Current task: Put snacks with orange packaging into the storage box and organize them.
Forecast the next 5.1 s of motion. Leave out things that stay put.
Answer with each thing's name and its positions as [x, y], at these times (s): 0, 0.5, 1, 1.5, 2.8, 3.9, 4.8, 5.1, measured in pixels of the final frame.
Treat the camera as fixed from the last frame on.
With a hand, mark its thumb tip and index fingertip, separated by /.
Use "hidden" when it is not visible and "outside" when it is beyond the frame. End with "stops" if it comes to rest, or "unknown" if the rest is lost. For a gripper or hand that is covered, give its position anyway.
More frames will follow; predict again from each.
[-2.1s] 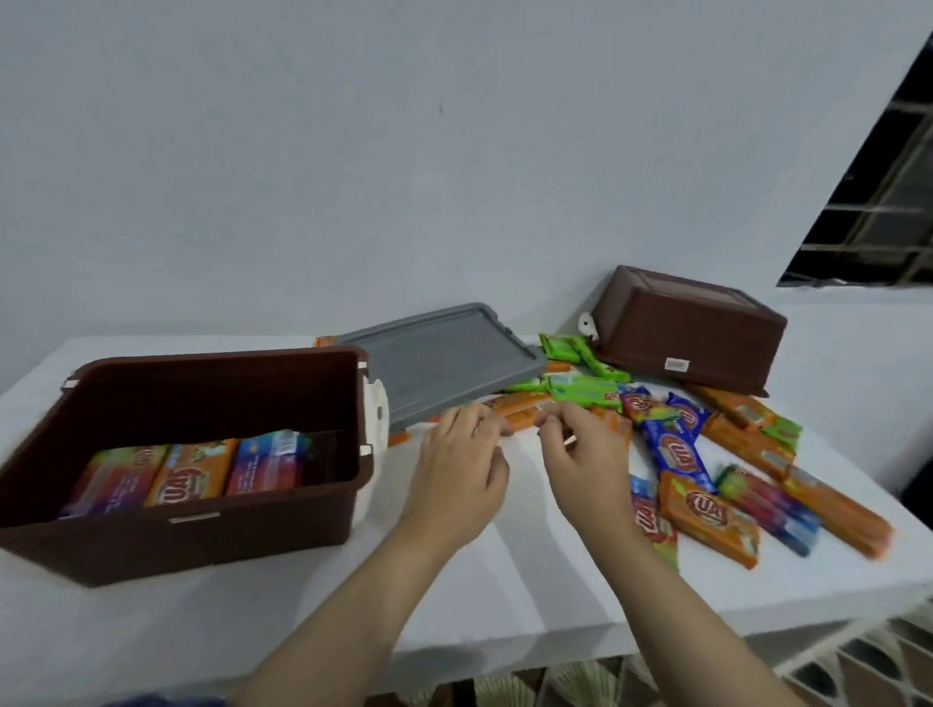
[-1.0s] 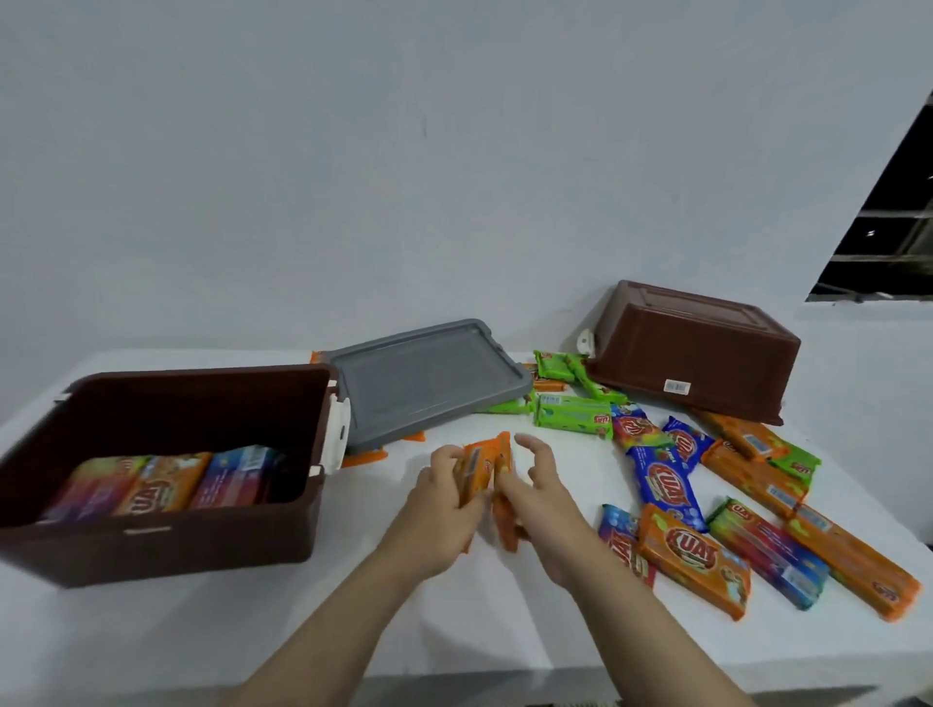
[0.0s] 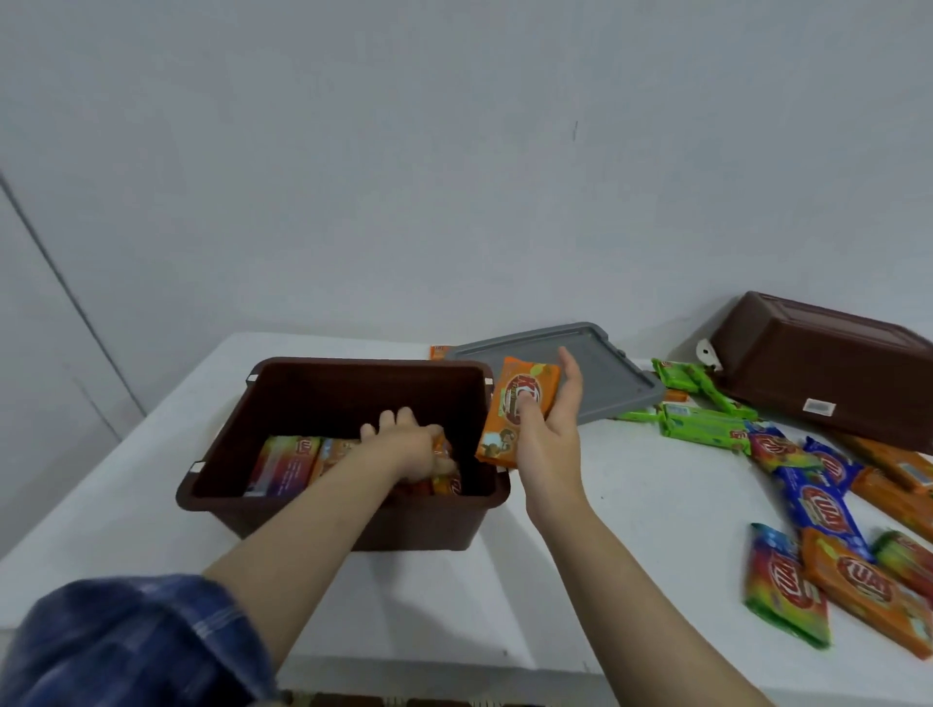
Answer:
orange snack packet: [518, 413] [468, 427] [461, 465] hidden [446, 519] [469, 467] stops
gray plastic lid: [561, 373] [561, 373] [561, 373] [561, 373] [561, 373] [562, 376] [580, 390] [566, 394]
left hand: [453, 459]/[437, 427] [401, 442]/[385, 435] [401, 442]/[388, 432] [393, 446]/[385, 441] [393, 453]/[386, 429] [411, 452]/[406, 432] stops
right hand: [526, 388]/[559, 343] [464, 415]/[468, 385] [463, 454]/[458, 396] [431, 463]/[439, 434] [428, 438]/[418, 435] [555, 419]/[542, 396] [569, 412]/[540, 393] [557, 433]/[529, 406]

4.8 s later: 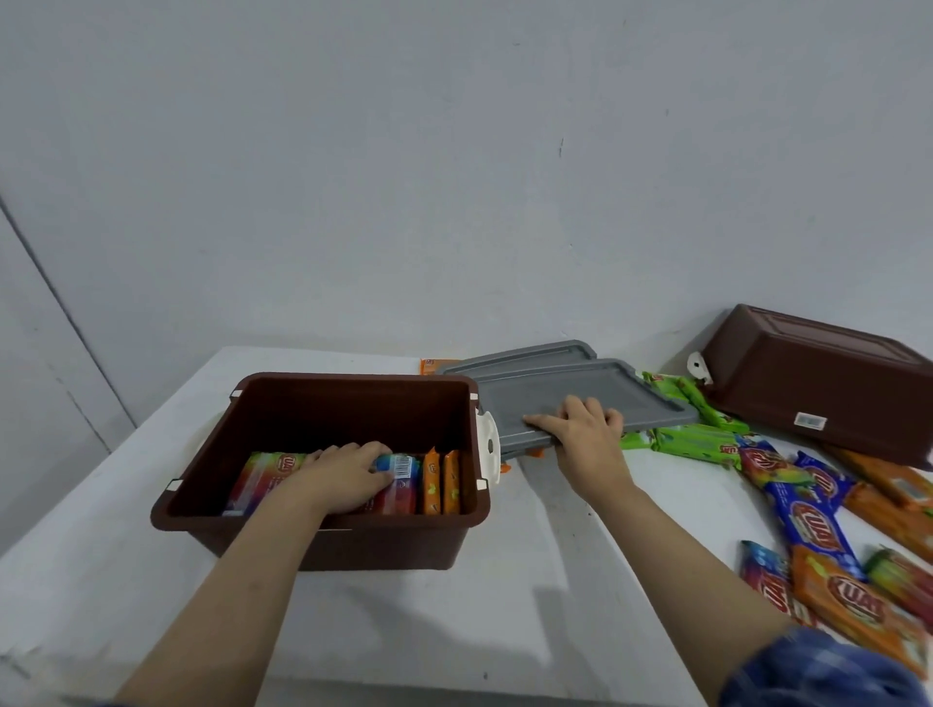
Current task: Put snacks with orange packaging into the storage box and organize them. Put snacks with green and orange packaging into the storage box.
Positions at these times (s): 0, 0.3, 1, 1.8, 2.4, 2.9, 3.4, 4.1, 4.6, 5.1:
gray plastic lid: [569, 404] [556, 407] [569, 378] [614, 478] [609, 540] [615, 562] [610, 544] stops
gray plastic lid: [525, 360] [525, 360] hidden hidden [605, 553] [608, 574] [608, 574] hidden hidden hidden
green snack packet: [620, 437] [620, 437] [620, 437] [620, 437] [620, 437] [620, 437] [620, 437] [640, 441] [632, 436] [608, 397]
orange snack packet: [860, 606] [860, 606] [860, 606] [860, 606] [860, 606] [860, 606] [860, 606] [782, 506] [773, 507] [677, 435]
left hand: [395, 467]/[393, 445] [394, 469]/[392, 443] [394, 468]/[391, 446] [389, 470]/[388, 451] [448, 453]/[444, 447] [511, 456]/[501, 422] [650, 519]/[643, 489] [632, 441]/[620, 446] [625, 446]/[623, 425] [603, 397]/[592, 373]
right hand: [556, 426]/[528, 407] [545, 447]/[517, 420] [560, 425]/[537, 387] [619, 554]/[598, 500] [584, 601]/[560, 536] [591, 671]/[555, 567] [768, 557]/[743, 527] [769, 534]/[770, 472] [764, 498]/[778, 441] [703, 414]/[695, 399]

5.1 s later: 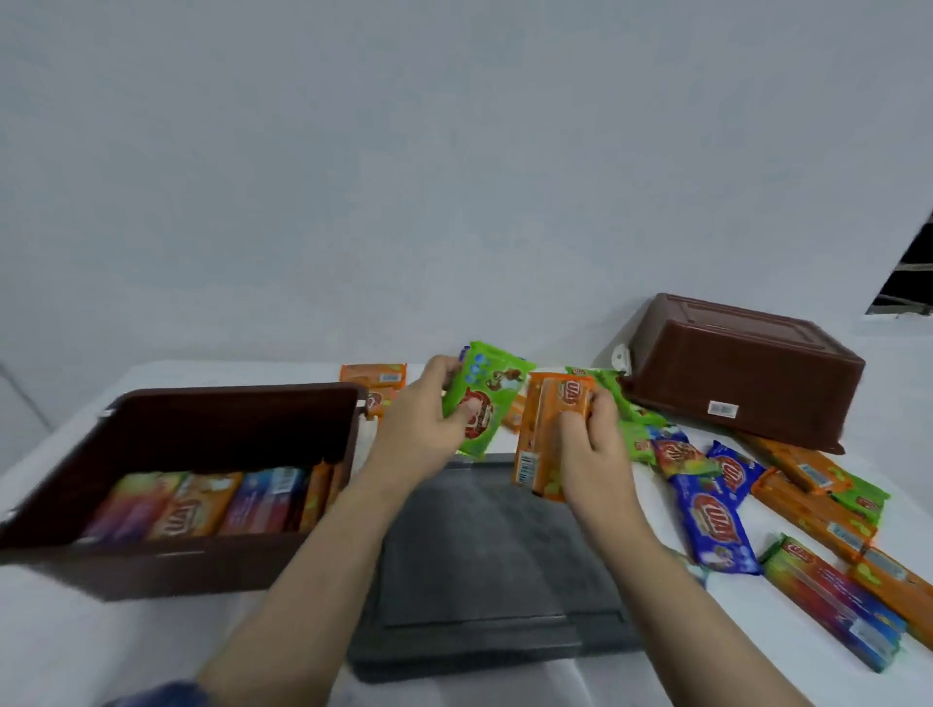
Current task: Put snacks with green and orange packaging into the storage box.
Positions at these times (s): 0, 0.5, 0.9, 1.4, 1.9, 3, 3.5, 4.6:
green snack packet: [484, 396] [212, 405] [230, 468] [228, 468] [196, 472] stops
orange snack packet: [553, 433] [281, 395] [276, 466] [274, 464] [286, 463] stops
orange snack packet: [433, 422] [433, 422] [433, 422] [433, 422] [433, 422] [440, 355] [264, 365] [230, 457]
orange snack packet: [496, 400] [496, 400] [496, 400] [496, 400] hidden [493, 375] [320, 382] [285, 456]
left hand: [475, 397]/[465, 373] [191, 408]/[196, 384] [203, 466]/[227, 465] [208, 464]/[231, 466] [372, 378]/[396, 382] [445, 358]/[437, 346] [265, 367]/[277, 347] [207, 460]/[243, 450]
right hand: [569, 410]/[559, 395] [276, 387]/[267, 356] [277, 482]/[284, 458] [274, 478]/[291, 461] [445, 383]/[434, 401] [508, 372]/[497, 368] [323, 383]/[321, 359] [292, 476]/[293, 435]

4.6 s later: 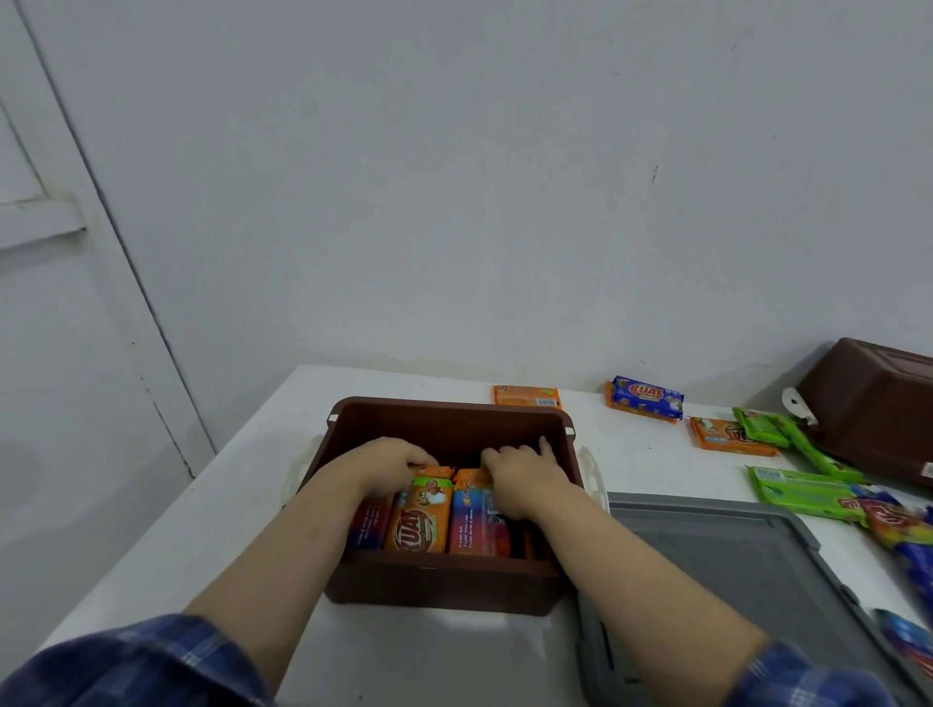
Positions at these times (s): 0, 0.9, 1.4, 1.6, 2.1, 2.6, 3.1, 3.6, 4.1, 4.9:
green snack packet: [806, 493] [806, 493] [806, 493] [823, 496] [794, 478] [718, 423] [682, 441] [691, 449] [703, 427] [562, 386]
orange snack packet: [732, 436] [732, 436] [732, 436] [732, 436] [732, 436] [732, 436] [724, 439] [712, 470] [758, 447] [623, 412]
left hand: [417, 472]/[442, 465] [651, 468]/[661, 462] [787, 489]/[776, 467] [828, 511]/[816, 465] [810, 498]/[793, 447] [734, 429]/[721, 408] [696, 444]/[677, 417] [705, 452]/[683, 426] [720, 432]/[700, 407] [575, 383]/[568, 371]
right hand: [490, 497]/[482, 455] [721, 467]/[705, 471] outside/[920, 516] outside/[918, 516] [929, 490]/[904, 491] [840, 477]/[818, 473] [749, 465]/[721, 424] [725, 486]/[694, 434] [749, 429]/[739, 412] [653, 360]/[616, 367]

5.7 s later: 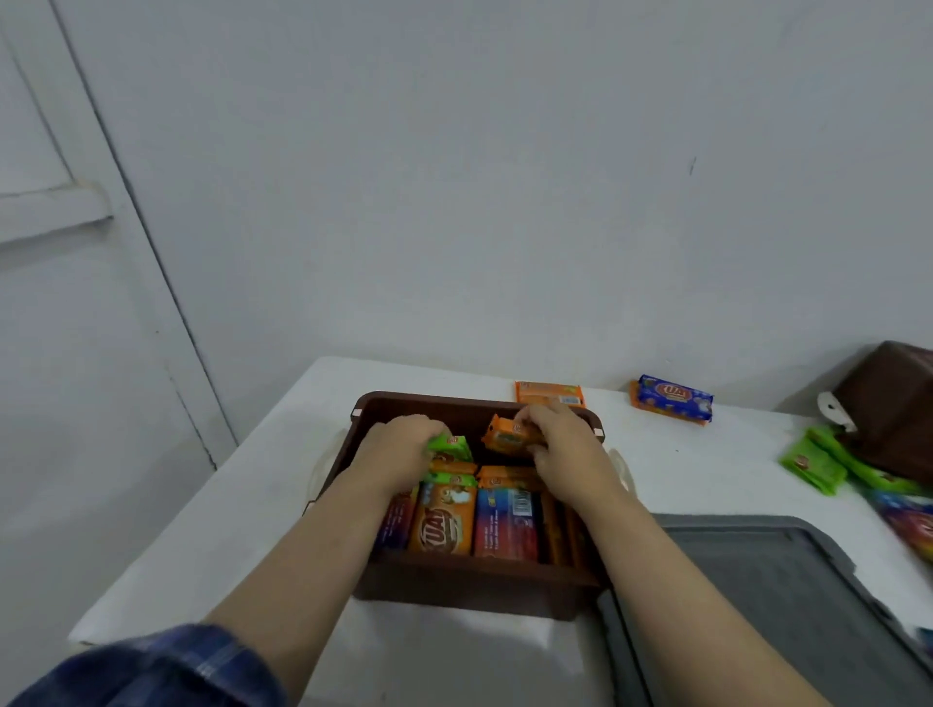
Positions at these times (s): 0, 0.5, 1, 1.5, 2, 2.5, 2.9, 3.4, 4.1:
green snack packet: [443, 446] [447, 458] [456, 441] [438, 438] [441, 461] [449, 471] [456, 477] [449, 472] [440, 465]
orange snack packet: [513, 434] [508, 452] [510, 446] [490, 459] [492, 459] [500, 459] [501, 463] [504, 462] [524, 459]
left hand: [429, 446]/[450, 430] [435, 450]/[447, 435] [429, 428]/[453, 406] [427, 420]/[445, 405] [431, 441]/[446, 433] [463, 481]/[443, 434] [469, 462]/[449, 437] [472, 466]/[445, 437] [473, 494]/[461, 452]
right hand: [533, 442]/[511, 418] [532, 448]/[512, 424] [536, 443]/[512, 421] [497, 489]/[452, 468] [512, 484]/[474, 462] [507, 495]/[519, 445] [511, 487]/[515, 445] [512, 485]/[513, 446] [515, 527]/[516, 458]

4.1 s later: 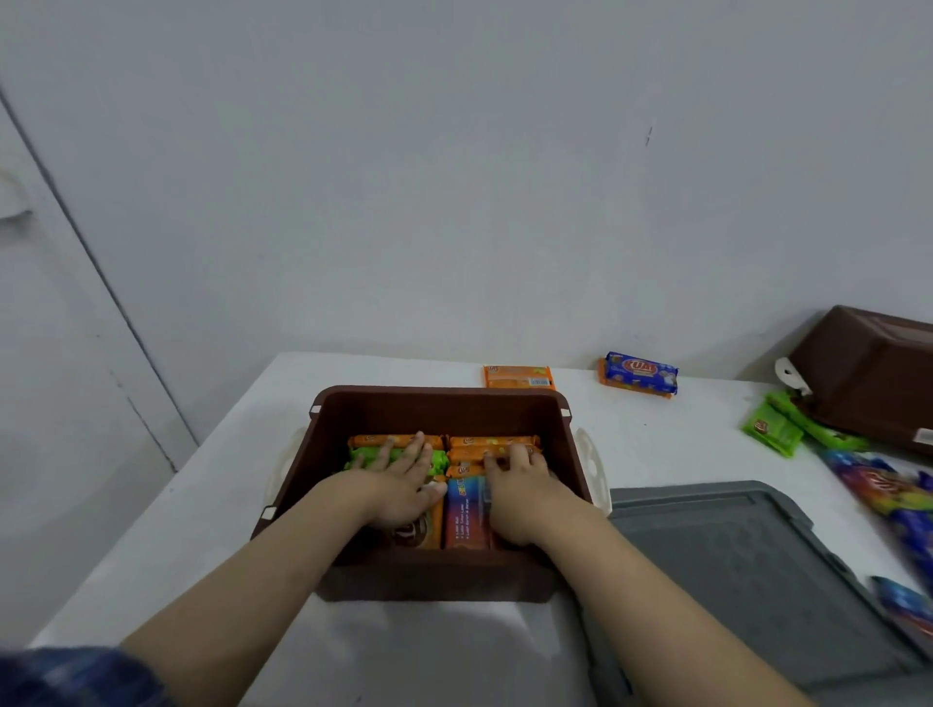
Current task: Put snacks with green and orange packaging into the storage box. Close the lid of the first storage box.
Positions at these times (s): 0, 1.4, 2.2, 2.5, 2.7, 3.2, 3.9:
gray plastic lid: [736, 586] [736, 586] [736, 586] [755, 574] [767, 568] [646, 526] [435, 461]
green snack packet: [399, 459] [405, 489] [405, 489] [405, 489] [405, 489] [405, 489] hidden
left hand: [443, 483]/[430, 442] [408, 476]/[415, 473] [460, 503]/[442, 531] [457, 504]/[441, 526] [456, 503]/[443, 522] [448, 438]/[478, 471] [346, 437]/[329, 436]
right hand: [487, 513]/[486, 444] [489, 467]/[474, 460] [610, 476]/[609, 480] [631, 441]/[629, 470] [653, 421]/[648, 436] [569, 325]/[569, 369] [574, 422]/[576, 432]

